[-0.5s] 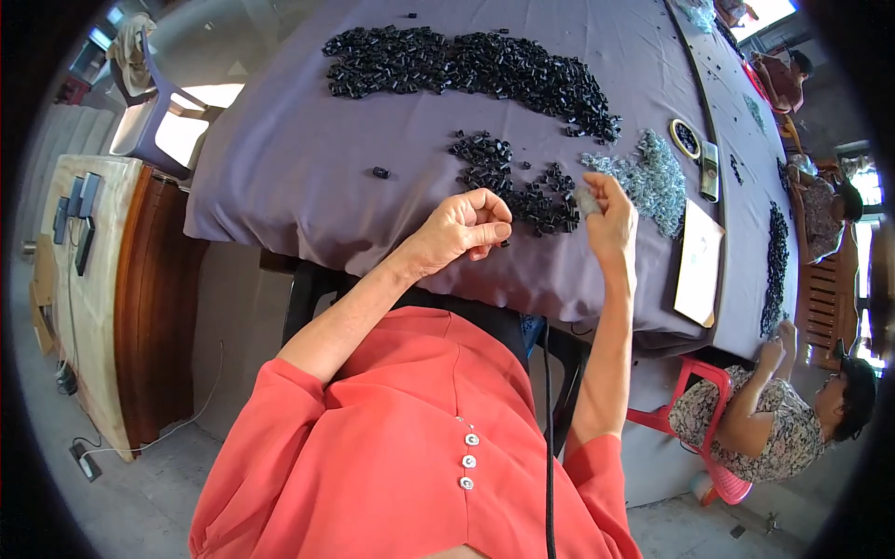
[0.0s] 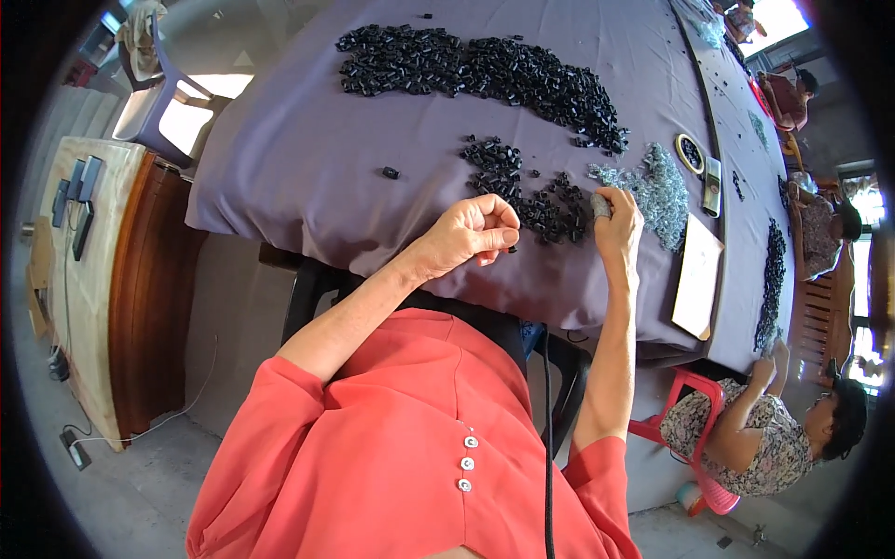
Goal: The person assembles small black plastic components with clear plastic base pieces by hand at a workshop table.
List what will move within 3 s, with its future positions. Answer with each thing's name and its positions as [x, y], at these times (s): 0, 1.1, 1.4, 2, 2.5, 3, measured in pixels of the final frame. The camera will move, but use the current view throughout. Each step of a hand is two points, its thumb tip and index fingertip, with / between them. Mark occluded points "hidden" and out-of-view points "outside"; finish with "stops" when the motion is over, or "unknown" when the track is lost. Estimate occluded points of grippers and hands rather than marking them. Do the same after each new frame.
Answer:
small clear plastic base piece: hidden hidden [595, 176] [595, 213] [530, 240] [527, 238]
left hand: [517, 234]/[512, 229] [517, 232]/[515, 226] [516, 233]/[514, 227] [517, 224]/[515, 235] [527, 252]/[531, 243] [524, 248]/[519, 251]
right hand: [607, 212]/[601, 192] [608, 195]/[600, 177] [606, 195]/[599, 179] [608, 236]/[597, 209] [538, 263]/[534, 236] [533, 260]/[535, 240]

